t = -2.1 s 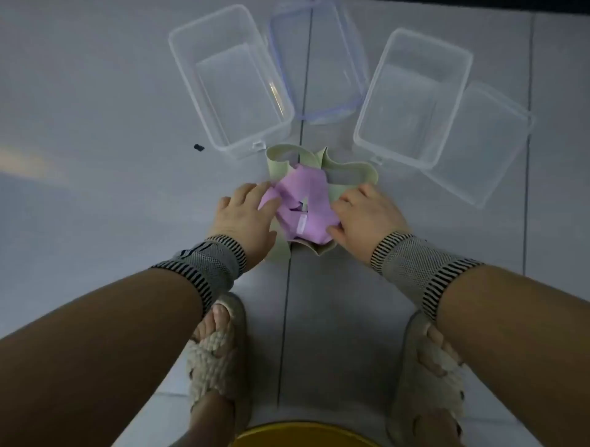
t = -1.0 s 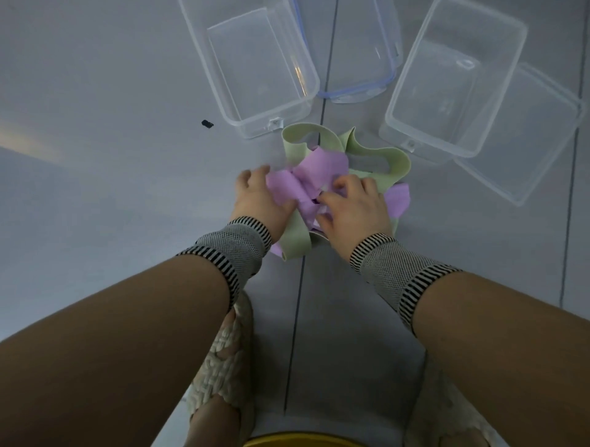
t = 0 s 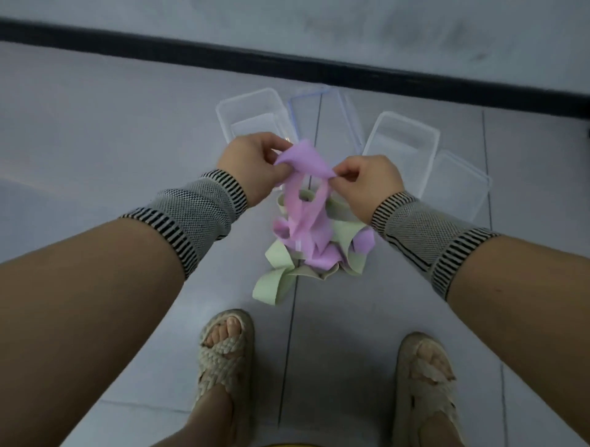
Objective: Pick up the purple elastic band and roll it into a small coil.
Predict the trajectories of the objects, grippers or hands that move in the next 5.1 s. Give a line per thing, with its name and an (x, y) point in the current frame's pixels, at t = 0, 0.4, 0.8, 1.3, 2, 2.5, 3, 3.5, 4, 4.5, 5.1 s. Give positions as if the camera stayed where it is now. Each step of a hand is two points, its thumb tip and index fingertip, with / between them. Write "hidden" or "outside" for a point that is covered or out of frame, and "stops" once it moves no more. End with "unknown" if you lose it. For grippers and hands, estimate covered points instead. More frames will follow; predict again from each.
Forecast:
purple elastic band: (304, 175) (385, 111) hidden hidden hidden hidden hidden hidden hidden hidden hidden
left hand: (290, 164)/(296, 153) (294, 81)/(299, 67) (353, 49)/(371, 18) (564, 293)/outside (464, 217)/(481, 197) (422, 189)/(444, 196) (426, 128)/(443, 141) (402, 84)/(468, 0) (396, 98)/(420, 12) (496, 117)/(527, 62) (433, 114)/(480, 50)
right hand: (329, 176)/(327, 177) (421, 79)/(425, 76) outside outside (513, 151)/(516, 189) (558, 198)/outside (555, 144)/(584, 136) (569, 130)/outside (579, 109)/outside (551, 111)/outside (469, 154)/(463, 100)

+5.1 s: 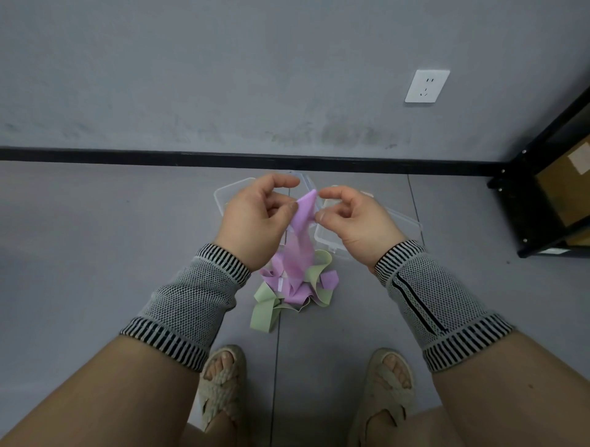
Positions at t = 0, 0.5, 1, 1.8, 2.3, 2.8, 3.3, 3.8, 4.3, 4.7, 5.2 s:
purple elastic band: (301, 232) (303, 248) (311, 240) (322, 238) (306, 224) (308, 228) (311, 230) (316, 227) (310, 225) (304, 229) (310, 230)
left hand: (291, 202)/(298, 182) (290, 201)/(296, 181) (297, 200)/(297, 179) (304, 207)/(320, 177) (300, 197)/(310, 172) (294, 201)/(307, 175) (291, 201)/(307, 174) (300, 205)/(308, 176) (289, 191)/(295, 161) (286, 195)/(296, 169) (297, 198)/(304, 169)
right hand: (315, 213)/(315, 192) (316, 212)/(315, 199) (320, 199)/(318, 198) (329, 191)/(329, 190) (316, 203)/(316, 191) (316, 204)/(315, 179) (317, 199)/(317, 178) (315, 197)/(321, 179) (312, 199)/(317, 179) (317, 198)/(324, 178) (319, 197)/(326, 177)

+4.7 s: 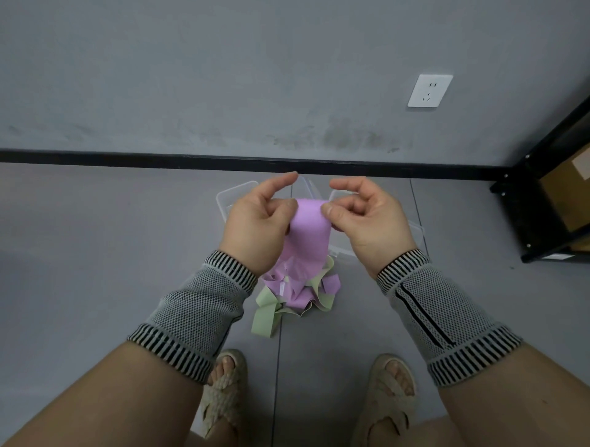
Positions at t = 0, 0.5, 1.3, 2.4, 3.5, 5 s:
purple elastic band: (308, 235) (314, 237) (315, 230) (303, 198) (309, 188) (313, 186)
left hand: (289, 201)/(299, 175) (300, 204)/(308, 175) (306, 207)/(313, 179) (277, 191)/(291, 174) (293, 196)/(293, 163) (285, 200)/(287, 164)
right hand: (321, 204)/(328, 185) (323, 203)/(330, 183) (324, 203)/(332, 175) (320, 212)/(328, 178) (334, 202)/(341, 180) (352, 188)/(345, 177)

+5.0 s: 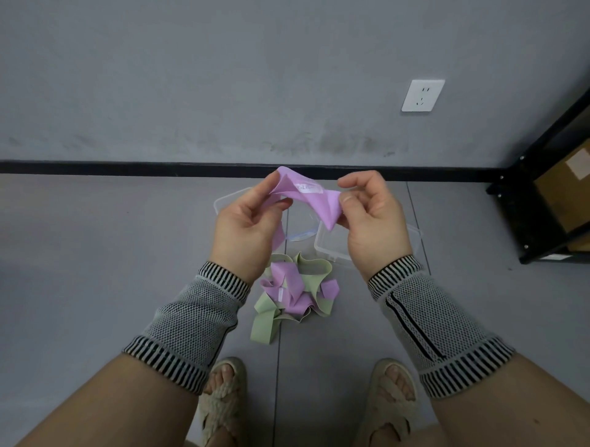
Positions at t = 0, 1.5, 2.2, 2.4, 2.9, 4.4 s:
purple elastic band: (306, 194) (303, 198) (289, 200) (292, 196) (326, 242) (305, 225)
left hand: (279, 209)/(279, 173) (274, 199)/(276, 167) (267, 193)/(261, 166) (267, 196)/(260, 166) (313, 223)/(315, 206) (298, 208)/(302, 211)
right hand: (344, 195)/(336, 185) (329, 210)/(327, 205) (316, 208)/(320, 198) (316, 211)/(325, 191) (318, 204)/(327, 178) (309, 210)/(312, 208)

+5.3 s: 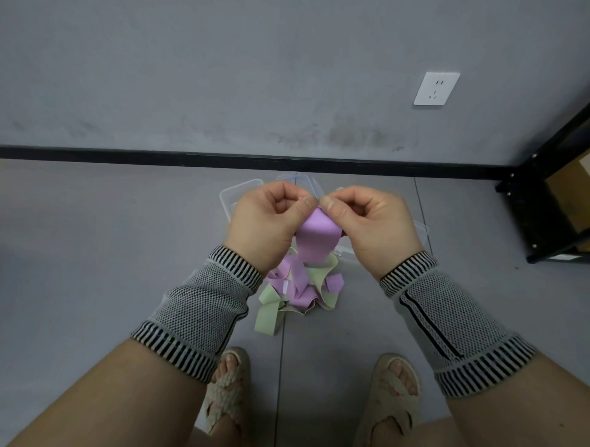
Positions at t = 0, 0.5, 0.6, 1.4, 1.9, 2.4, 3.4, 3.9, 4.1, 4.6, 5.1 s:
purple elastic band: (317, 235) (314, 255) (315, 246) (312, 246) (313, 243) (326, 226) (305, 236) (308, 233) (305, 231) (303, 235) (296, 236)
left hand: (313, 201)/(312, 205) (315, 208)/(316, 207) (319, 211)/(320, 208) (314, 205)/(313, 200) (311, 201)/(310, 196) (310, 202)/(311, 195) (311, 203)/(308, 194) (309, 201)/(309, 193) (312, 202)/(314, 191) (313, 198)/(311, 194) (298, 206)/(305, 201)
right hand: (321, 199)/(319, 202) (324, 209)/(325, 207) (324, 210)/(325, 207) (323, 204)/(324, 199) (325, 204)/(332, 189) (333, 194)/(338, 192) (326, 202)/(326, 198) (324, 205)/(329, 196) (321, 206)/(325, 204) (322, 207)/(333, 204) (307, 250)/(305, 189)

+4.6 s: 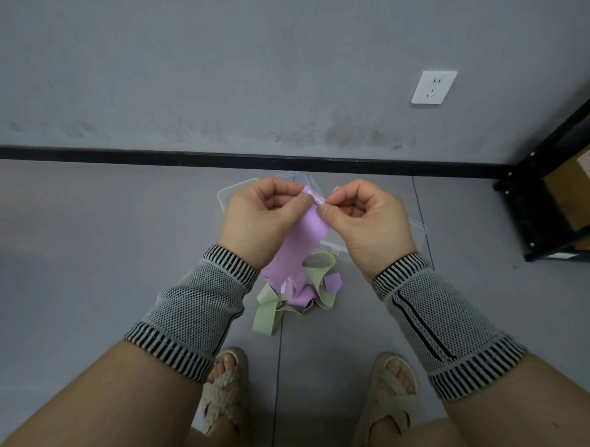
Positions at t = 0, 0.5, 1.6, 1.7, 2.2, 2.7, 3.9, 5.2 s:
purple elastic band: (299, 235) (292, 236) (292, 240) (290, 241) (283, 237) (287, 242) (291, 231) (290, 233)
left hand: (308, 198)/(306, 194) (294, 206)/(300, 200) (308, 209)/(299, 216) (309, 211)/(297, 215) (300, 209)/(293, 212) (310, 219)/(294, 218) (294, 211)/(290, 219) (306, 210)/(295, 222)
right hand: (317, 207)/(328, 204) (303, 250)/(300, 188) (305, 250)/(294, 201) (305, 250)/(293, 201) (301, 249)/(295, 197) (308, 256)/(295, 214) (298, 251)/(297, 201) (304, 251)/(297, 201)

